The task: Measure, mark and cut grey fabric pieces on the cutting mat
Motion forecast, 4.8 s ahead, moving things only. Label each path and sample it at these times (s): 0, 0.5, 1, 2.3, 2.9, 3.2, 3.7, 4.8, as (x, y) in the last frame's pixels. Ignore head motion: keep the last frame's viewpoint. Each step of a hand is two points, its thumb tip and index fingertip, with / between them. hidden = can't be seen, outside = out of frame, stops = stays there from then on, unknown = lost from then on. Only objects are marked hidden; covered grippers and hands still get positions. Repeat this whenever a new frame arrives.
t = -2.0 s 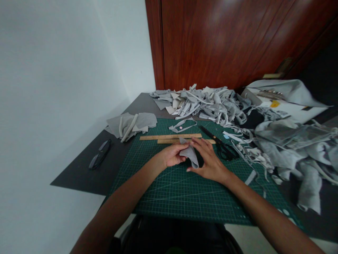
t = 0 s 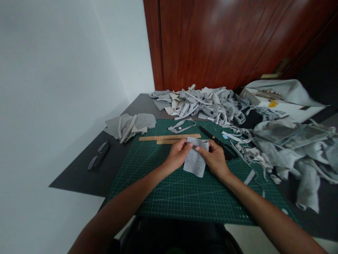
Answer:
small grey fabric piece: (196, 157) (195, 158) (194, 156) (193, 150) (191, 149) (190, 149) (188, 148) (187, 150)
right hand: (195, 147)/(202, 151) (194, 149)/(201, 150) (202, 142)/(201, 149) (199, 145)/(198, 145) (200, 146)/(201, 152) (198, 146)/(199, 152) (198, 150)/(196, 157) (197, 151)/(195, 155)

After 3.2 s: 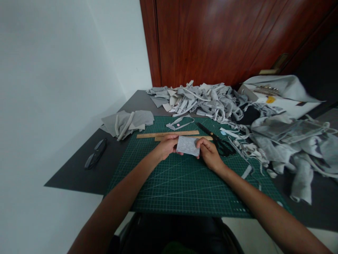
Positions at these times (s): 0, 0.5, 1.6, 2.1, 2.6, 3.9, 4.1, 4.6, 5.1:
small grey fabric piece: (188, 145) (186, 145) (185, 146) (187, 154) (188, 154) hidden hidden hidden hidden
grey fabric piece with curled edges: (124, 124) (124, 124) (124, 124) (124, 124) (124, 124) (121, 118) (124, 119) (135, 121) (157, 138)
right hand: (196, 143)/(197, 149) (196, 147)/(194, 153) (194, 147)/(193, 152) (190, 147)/(189, 148) (191, 146)/(191, 152) unknown

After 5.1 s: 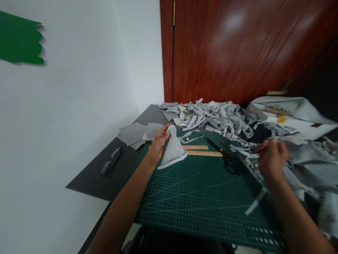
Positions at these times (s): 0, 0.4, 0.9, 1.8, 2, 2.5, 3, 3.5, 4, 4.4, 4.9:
grey fabric piece with curled edges: (173, 150) (192, 171) (198, 160) (202, 167) (204, 169) (202, 164) (196, 168) (197, 169) (197, 172) (197, 174) (183, 190)
wooden ruler: (198, 153) (198, 153) (198, 153) (198, 153) (198, 153) (198, 153) (198, 153) (198, 153) (198, 153) (198, 153) (192, 157)
left hand: (172, 132)/(171, 126) (197, 154)/(196, 152) (187, 150)/(189, 145) (190, 157)/(190, 159) (190, 165)/(191, 168) (195, 174)/(204, 164) (194, 162)/(189, 162) (200, 171)/(202, 160) (200, 177)/(197, 157) (209, 178)/(195, 157) (203, 192)/(191, 166)
right hand: (271, 136)/(266, 139) (200, 159)/(202, 156) (209, 156)/(210, 152) (188, 187)/(185, 178) (188, 186)/(186, 172) (189, 189)/(193, 187) (192, 181)/(191, 185) (189, 204)/(187, 200) (200, 195)/(201, 202) (212, 155)/(205, 148) (211, 155)/(208, 156)

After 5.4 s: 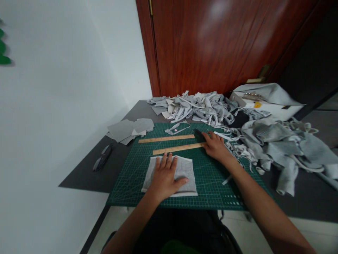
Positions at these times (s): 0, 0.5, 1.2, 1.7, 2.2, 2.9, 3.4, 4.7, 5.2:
grey fabric piece with curled edges: (172, 176) (172, 176) (172, 176) (172, 176) (172, 176) (172, 176) (172, 176) (174, 164) (168, 165)
wooden ruler: (180, 148) (183, 148) (178, 150) (161, 159) (171, 157) (175, 168) (179, 173) (183, 176) (178, 176)
left hand: (187, 180)/(177, 158) (187, 179)/(178, 158) (188, 178)/(177, 158) (184, 172)/(172, 157) (173, 168)/(164, 153) (176, 180)/(163, 153) (180, 171)/(169, 155) (181, 176)/(183, 178) (181, 177)/(184, 178)
right hand: (204, 145)/(203, 135) (217, 142)/(214, 138) (199, 151)/(199, 152) (184, 164)/(184, 164) (190, 162)/(192, 163) (196, 167)/(199, 169) (180, 169)/(172, 168) (189, 149)/(188, 152) (177, 164)/(178, 168)

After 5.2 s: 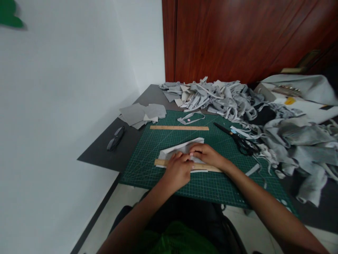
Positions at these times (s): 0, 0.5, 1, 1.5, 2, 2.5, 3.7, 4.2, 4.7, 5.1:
grey fabric piece with curled edges: (182, 154) (183, 152) (188, 155) (185, 156) (179, 155) (179, 151) stops
wooden ruler: (192, 166) (193, 163) (197, 172) (193, 169) stops
left hand: (191, 166)/(194, 168) (188, 164)/(193, 165) (191, 171)/(194, 171) (190, 172)/(194, 173) (196, 174)/(195, 174) (195, 172)/(195, 169) (195, 171)/(193, 163) (195, 170)/(192, 165) (195, 172)/(196, 168) (195, 172)/(196, 166)
right hand: (188, 154)/(188, 157) (184, 144)/(189, 143) (184, 145)/(189, 141) (186, 147)/(189, 141) (174, 144)/(181, 147) (173, 146)/(171, 143) (191, 130)/(190, 128) (192, 130)/(190, 127) (192, 130)/(191, 130) (195, 131)/(193, 128)

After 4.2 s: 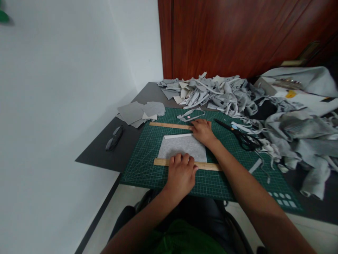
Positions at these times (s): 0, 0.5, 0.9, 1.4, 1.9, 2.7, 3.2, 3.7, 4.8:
wooden ruler: (180, 126) (184, 125) (184, 124) (169, 148) (173, 149) (178, 138) (185, 135) (185, 133) (191, 130)
left hand: (196, 167)/(193, 163) (196, 169)/(198, 166) (197, 170)/(197, 163) (202, 173)/(193, 153) (200, 170)/(190, 154) (200, 170)/(190, 155) (200, 169)/(190, 155) (201, 172)/(197, 159) (200, 170)/(197, 159)
right hand: (192, 127)/(190, 124) (192, 127)/(190, 127) (195, 128)/(193, 125) (183, 147)/(191, 150) (185, 151)/(191, 150) (189, 140)/(188, 139) (197, 135)/(199, 135) (195, 133)/(199, 133) (188, 130)/(185, 131)

